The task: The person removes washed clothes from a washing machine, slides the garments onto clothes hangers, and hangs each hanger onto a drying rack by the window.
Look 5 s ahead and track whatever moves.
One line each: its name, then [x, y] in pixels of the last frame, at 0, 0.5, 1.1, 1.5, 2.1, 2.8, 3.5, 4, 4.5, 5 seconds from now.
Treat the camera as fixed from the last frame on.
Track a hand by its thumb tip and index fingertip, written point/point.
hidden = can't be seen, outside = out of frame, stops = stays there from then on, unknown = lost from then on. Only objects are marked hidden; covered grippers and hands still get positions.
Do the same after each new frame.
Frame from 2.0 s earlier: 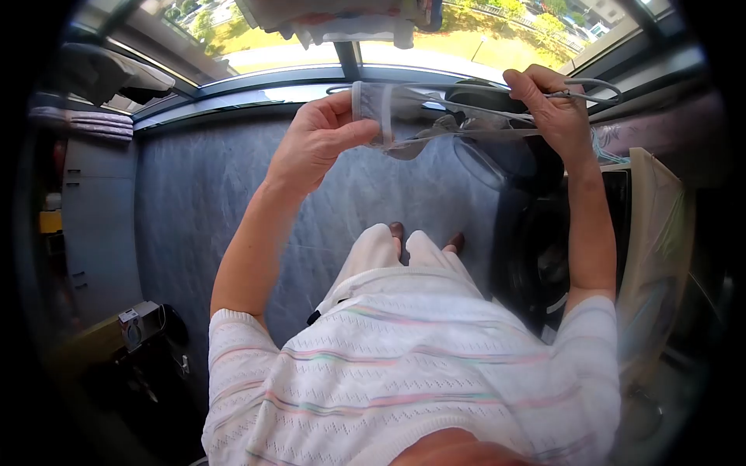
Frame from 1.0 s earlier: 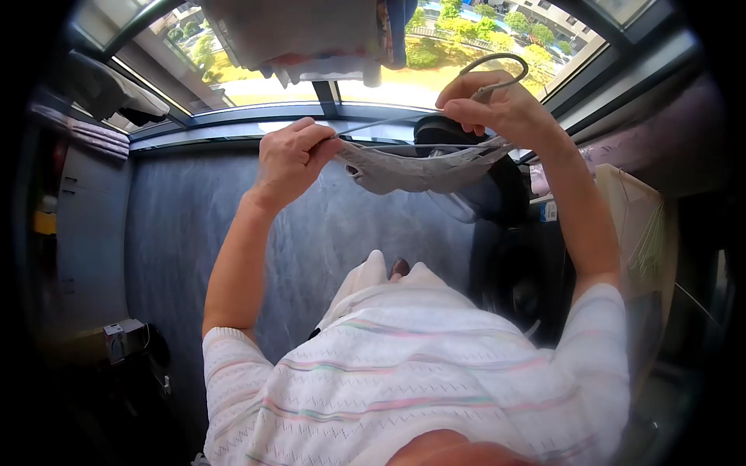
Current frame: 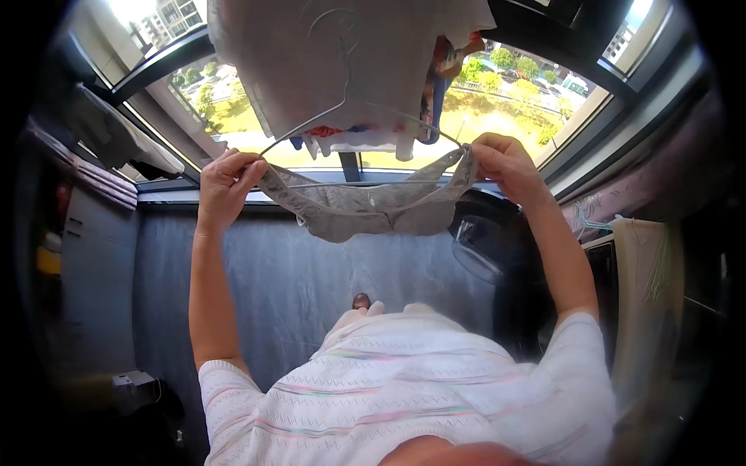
gray bra top: [371, 213] [351, 184] [361, 190] [344, 184] [343, 168] [329, 165] [360, 47] [357, 13] [355, 19] [347, 25]
gray wire hanger: [350, 111] [259, 88] [290, 84] [266, 91] [296, 68] [305, 55] outside outside outside outside
left hand: [264, 166]/[260, 163] [359, 119]/[356, 111] [381, 114]/[385, 111] [351, 108]/[351, 102] [212, 143]/[215, 131] [214, 117]/[209, 114] outside outside unknown
right hand: [475, 148]/[472, 158] [377, 102]/[379, 110] [406, 106]/[403, 97] [387, 103]/[385, 105] [418, 89]/[416, 95] [412, 99]/[407, 96] outside outside outside outside

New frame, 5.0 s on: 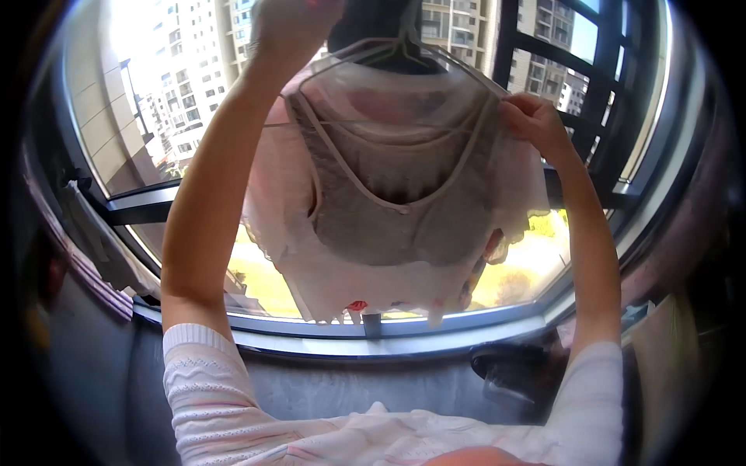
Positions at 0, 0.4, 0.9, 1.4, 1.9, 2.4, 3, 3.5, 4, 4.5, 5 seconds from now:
gray bra top: [399, 216] [441, 238] stops
white shorts: hidden hidden hidden hidden hidden [590, 421] [579, 438] [588, 448] [613, 455] hidden hidden
left hand: outside [409, 327]/[414, 324] [487, 441]/[488, 441] outside outside outside outside outside outside [621, 457]/[621, 453] outside
right hand: [505, 105]/[504, 106] [492, 375]/[490, 372] [556, 451]/[555, 451] [574, 438]/[576, 436] [587, 424]/[595, 415] [584, 429]/[585, 426] [579, 457]/[577, 455] outside/[613, 463] unknown

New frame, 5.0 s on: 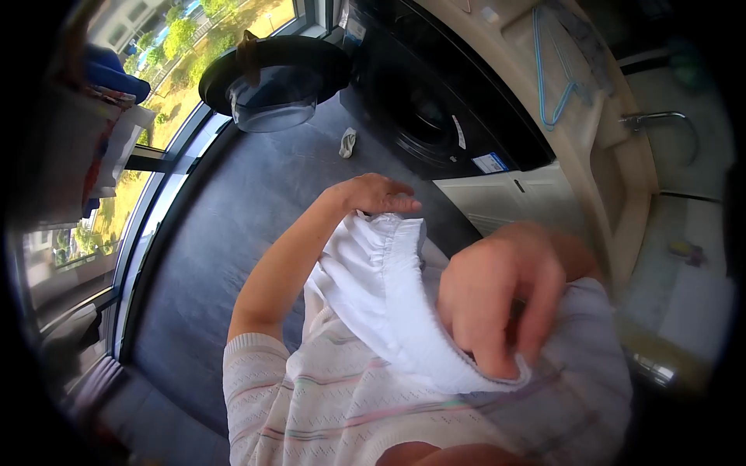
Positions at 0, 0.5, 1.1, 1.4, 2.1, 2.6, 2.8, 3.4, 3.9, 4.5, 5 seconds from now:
white shorts: [379, 285] [272, 317] [242, 348] [202, 352] [176, 352] [91, 340] [220, 371] [262, 332] [274, 208] [322, 273] [287, 321]
left hand: [415, 213]/[402, 199] [242, 303]/[250, 287] [235, 357]/[237, 347] [147, 369]/[148, 358] [127, 393]/[124, 380] [149, 416]/[150, 412] [205, 425]/[207, 418] [198, 398]/[205, 382] [181, 290]/[182, 274] [302, 380]/[302, 363] [257, 379]/[258, 369]
right hand: [536, 369]/[515, 377] [330, 324]/[330, 321] [236, 361]/[249, 357] [234, 281]/[243, 260] [212, 245]/[211, 240] [136, 214]/[119, 197] [225, 219]/[230, 224] [357, 217]/[333, 223] [397, 125]/[371, 118] [461, 223]/[442, 228] [354, 225]/[348, 225]

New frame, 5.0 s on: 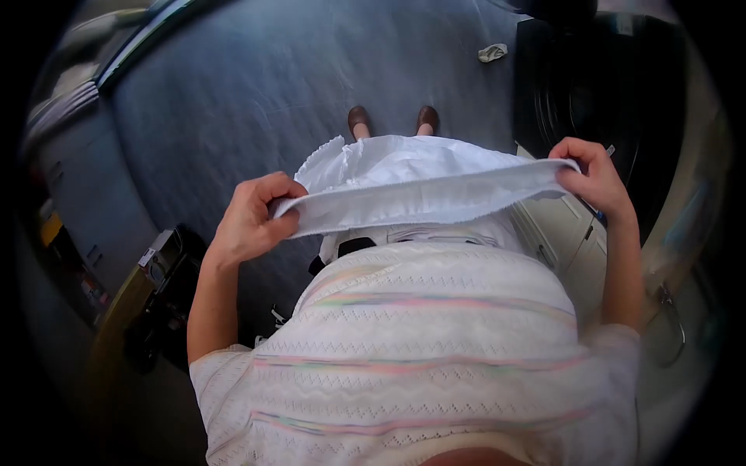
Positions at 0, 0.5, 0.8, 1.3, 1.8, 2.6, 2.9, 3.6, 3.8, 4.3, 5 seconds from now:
white shorts: [414, 181] outside [388, 151] [570, 272] [619, 271] [682, 236] [713, 224] [424, 11] [238, 50] [115, 68] hidden
blue hanger: [684, 228] [684, 228] [684, 228] [684, 228] [686, 245] [700, 166] [700, 117] hidden hidden hidden hidden
left hand: [289, 213]/[299, 200] [113, 105]/[110, 94] [166, 142]/[192, 118] [427, 381]/[462, 324] [575, 364]/[577, 309] [727, 235]/[716, 149] unknown
right hand: [565, 174]/[554, 164] outside [562, 91]/[536, 84] [683, 241]/[674, 247] [683, 265]/[680, 263] unknown

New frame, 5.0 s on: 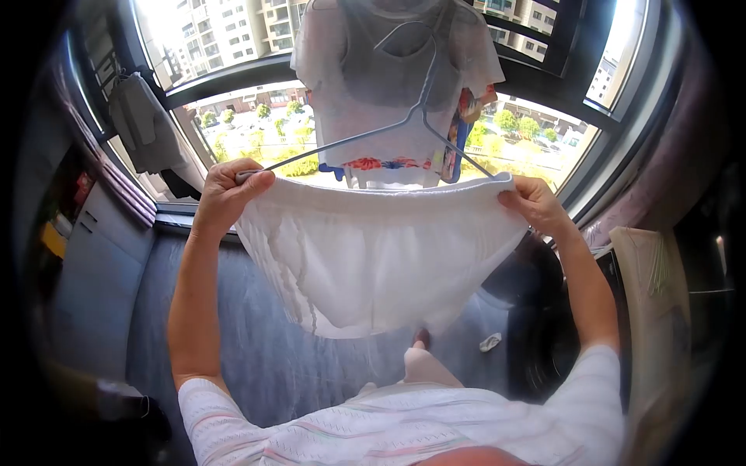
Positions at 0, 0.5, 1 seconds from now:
white shorts: [373, 250] [436, 131] [439, 110]
blue hanger: [414, 122] [445, 52] [471, 56]
left hand: [269, 173]/[265, 183] [347, 60]/[339, 66] outside
right hand: [497, 195]/[488, 192] [514, 89]/[517, 95] [524, 85]/[530, 96]

